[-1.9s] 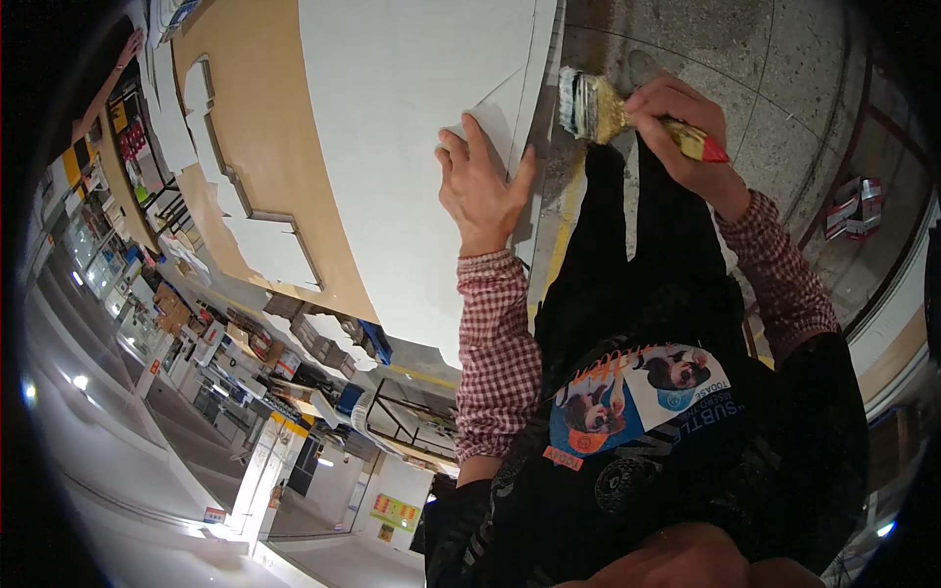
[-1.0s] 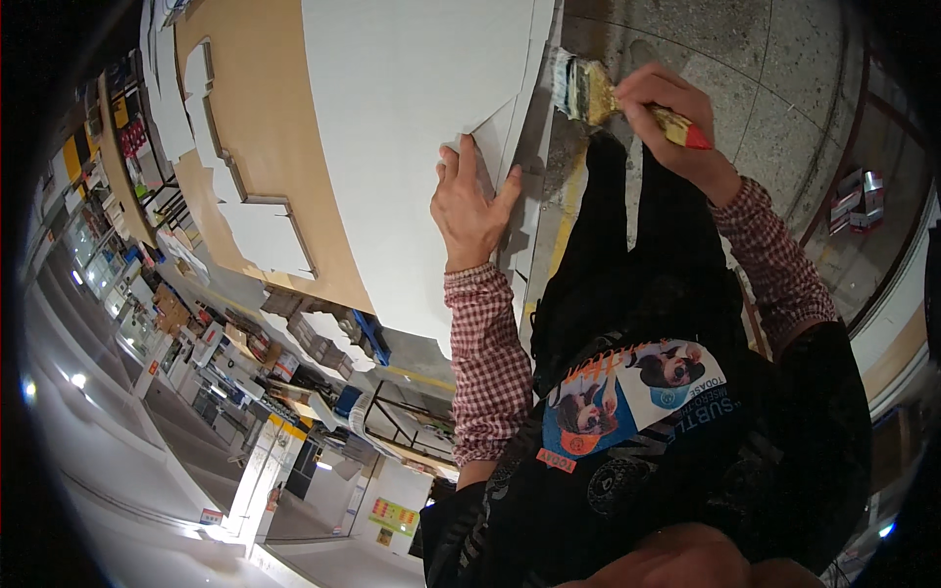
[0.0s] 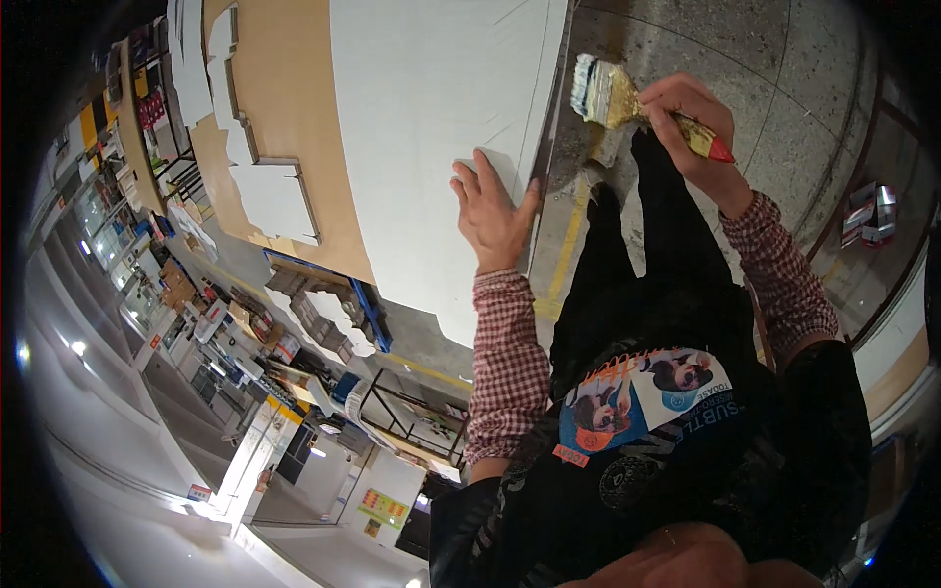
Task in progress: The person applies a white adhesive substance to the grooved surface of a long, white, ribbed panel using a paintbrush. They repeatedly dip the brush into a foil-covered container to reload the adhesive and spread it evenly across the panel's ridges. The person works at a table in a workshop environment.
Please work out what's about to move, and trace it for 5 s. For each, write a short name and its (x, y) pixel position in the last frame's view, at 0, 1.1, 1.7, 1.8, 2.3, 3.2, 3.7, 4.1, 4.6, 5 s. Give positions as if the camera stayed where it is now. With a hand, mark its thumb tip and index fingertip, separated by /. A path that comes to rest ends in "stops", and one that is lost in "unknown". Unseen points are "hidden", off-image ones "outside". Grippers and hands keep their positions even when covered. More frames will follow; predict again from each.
paintbrush with red-tipped yellow handle: (632, 101) (626, 168) (594, 167) (597, 182) (607, 211) (582, 232) (586, 262) (573, 258) (559, 254) (555, 280)
left hand: (534, 183)/(475, 152) (551, 205)/(480, 186) (514, 229)/(476, 198) (514, 230)/(475, 199) (534, 221)/(476, 194) (511, 261)/(472, 230) (529, 250)/(472, 225) (519, 272)/(464, 256) (504, 282)/(468, 258) (510, 278)/(467, 256)
right hand: (651, 108)/(652, 110) (646, 172)/(643, 173) (607, 175)/(609, 176) (611, 183)/(612, 184) (623, 218)/(622, 218) (594, 234)/(596, 234) (601, 266)/(600, 266) (587, 262)/(590, 264) (570, 261)/(573, 260) (561, 285)/(565, 284)

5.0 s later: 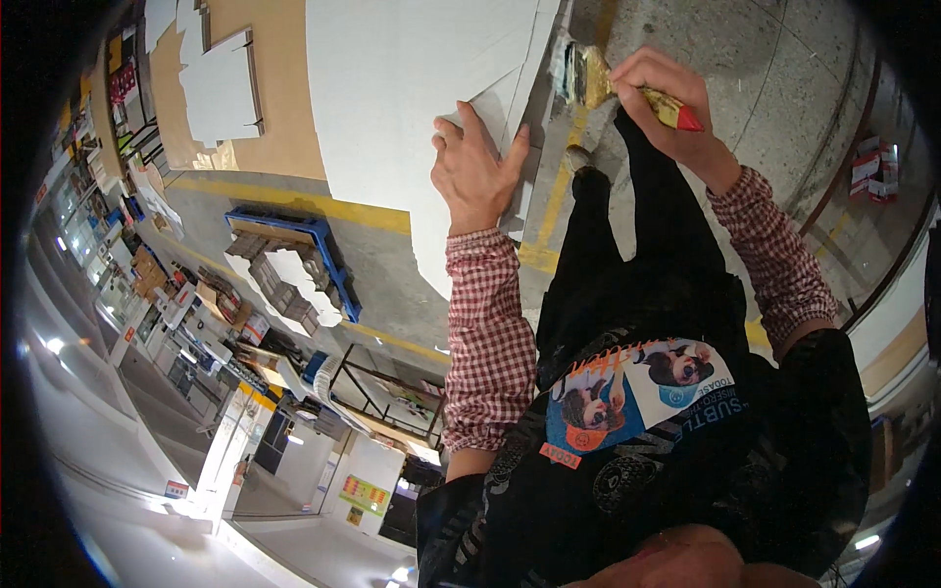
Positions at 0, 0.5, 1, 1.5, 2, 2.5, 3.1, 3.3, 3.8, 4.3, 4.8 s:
paintbrush with red-tipped yellow handle: (612, 82) (629, 126) (604, 119) (608, 169) (611, 182) (587, 185) (600, 214) (597, 221) (570, 211) (570, 243) (593, 256)
left hand: (522, 131)/(456, 105) (538, 171)/(461, 143) (511, 183)/(462, 146) (527, 173)/(460, 142) (522, 204)/(460, 173) (506, 210)/(458, 176) (529, 209)/(460, 188) (524, 222)/(464, 195) (499, 238)/(460, 200) (508, 232)/(461, 196) (521, 221)/(461, 207)
right hand: (622, 88)/(626, 91) (650, 135)/(650, 136) (617, 123)/(618, 126) (625, 175)/(625, 176) (627, 189)/(629, 190) (596, 186)/(600, 187) (617, 221)/(619, 221) (614, 228)/(615, 228) (581, 214)/(582, 214) (584, 245)/(586, 244) (616, 260)/(614, 261)

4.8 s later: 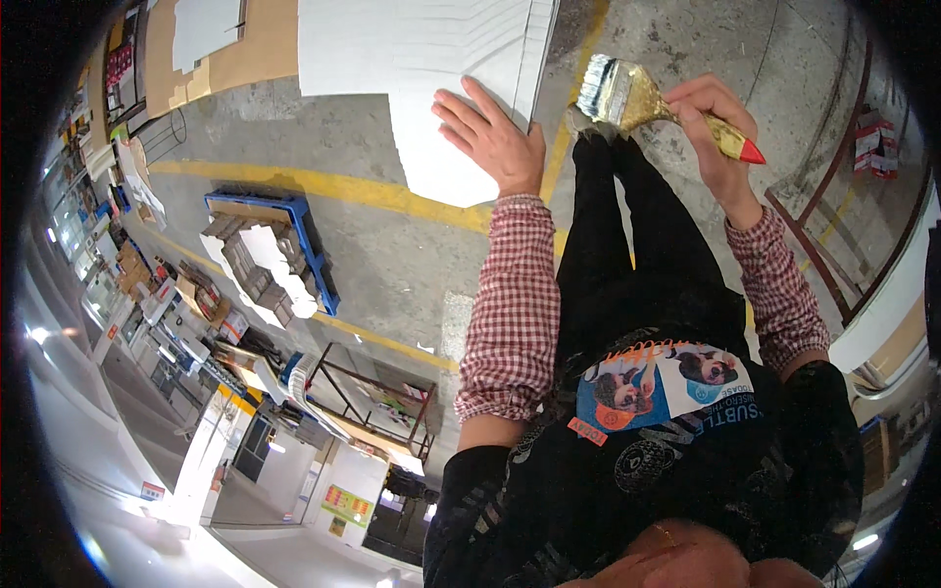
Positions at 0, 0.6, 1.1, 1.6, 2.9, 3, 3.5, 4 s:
paintbrush with red-tipped yellow handle: (651, 103) (623, 73) (599, 96) (593, 118) (590, 100) (586, 90) (576, 88) (562, 92)
left hand: (536, 120)/(465, 80) (503, 121)/(467, 71) (510, 115)/(471, 67) (512, 104)/(468, 61) (508, 106)/(467, 57) stops
right hand: (683, 106)/(679, 111) (641, 75)/(639, 80) (620, 101)/(618, 105) (602, 113)/(609, 116) (599, 81)/(609, 88) (596, 68)/(606, 77) (582, 63)/(595, 72) (564, 76)/(579, 79)

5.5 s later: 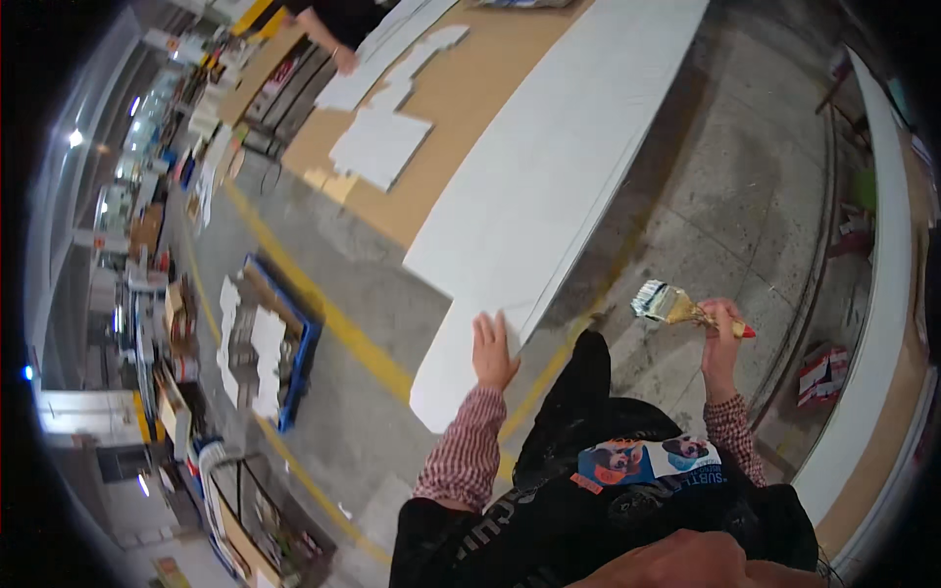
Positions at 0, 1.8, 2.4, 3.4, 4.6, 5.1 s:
paintbrush with red-tipped yellow handle: (688, 310) outside outside outside outside outside
left hand: (517, 359)/(497, 314) outside outside outside outside outside
right hand: (718, 306)/(709, 311) outside outside outside outside outside

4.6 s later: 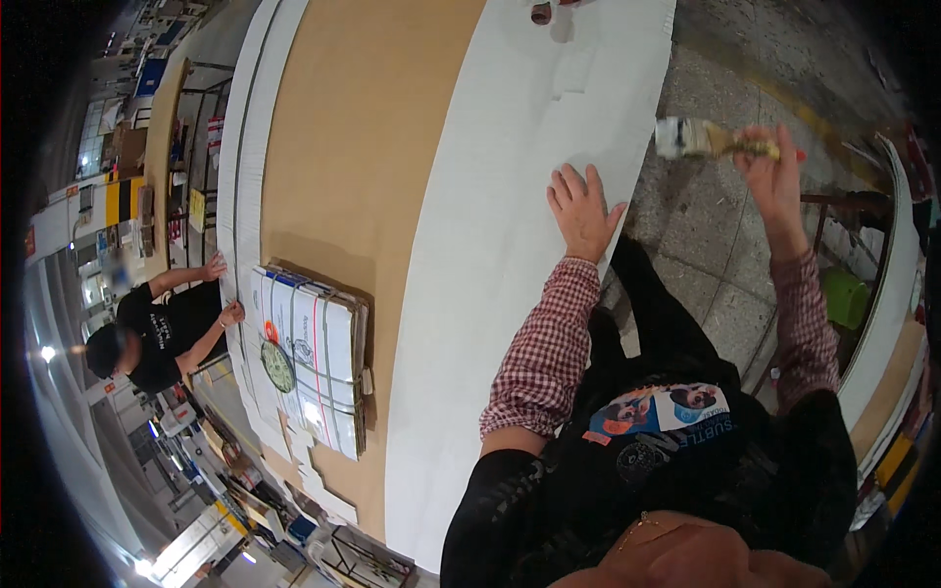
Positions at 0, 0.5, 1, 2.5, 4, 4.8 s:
paintbrush with red-tipped yellow handle: (720, 141) (690, 180) (685, 183) (689, 153) (683, 178) (670, 218)
left hand: (621, 202)/(591, 167) (609, 203)/(598, 171) (605, 201)/(596, 173) (618, 210)/(601, 173) (607, 243)/(584, 207) (600, 240)/(582, 207)
right hand: (777, 125)/(756, 129) (712, 172)/(704, 179) (700, 172)/(695, 179) (708, 133)/(702, 145) (701, 171)/(692, 176) (689, 203)/(680, 207)

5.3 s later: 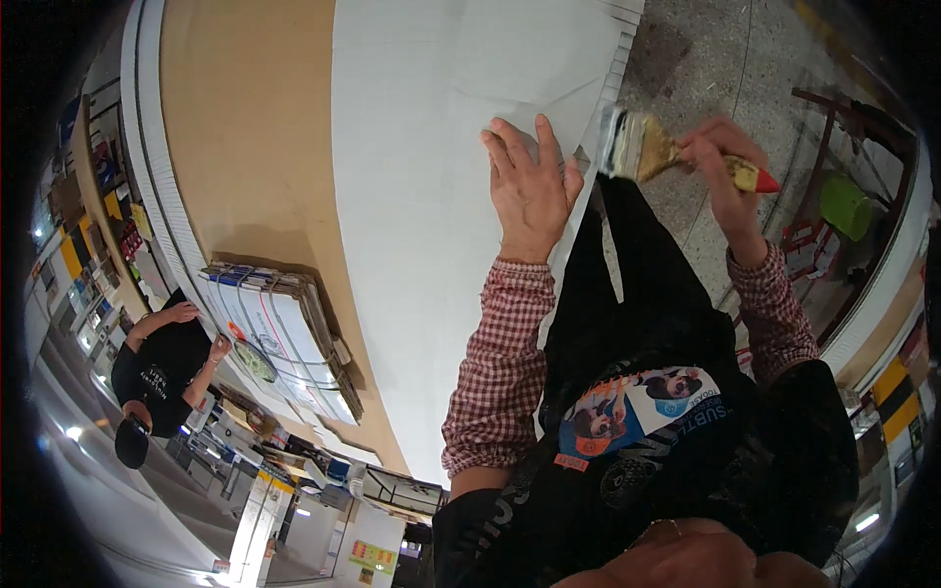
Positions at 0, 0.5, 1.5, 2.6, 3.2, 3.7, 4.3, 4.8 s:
paintbrush with red-tipped yellow handle: (670, 151) (668, 177) (623, 256) (611, 269) (591, 302) (582, 321) (562, 359) (558, 362)
left hand: (568, 156)/(541, 118) (573, 199)/(521, 161) (555, 240)/(507, 209) (538, 295)/(494, 273) (526, 294)/(497, 271) (524, 330)/(489, 310) (518, 329)/(491, 309) (507, 354)/(486, 336)
right hand: (698, 137)/(686, 147) (695, 174)/(686, 177) (640, 259)/(639, 260) (625, 280)/(625, 281) (600, 315)/(601, 315) (590, 331)/(591, 328) (570, 366)/(572, 365) (565, 372)/(567, 370)

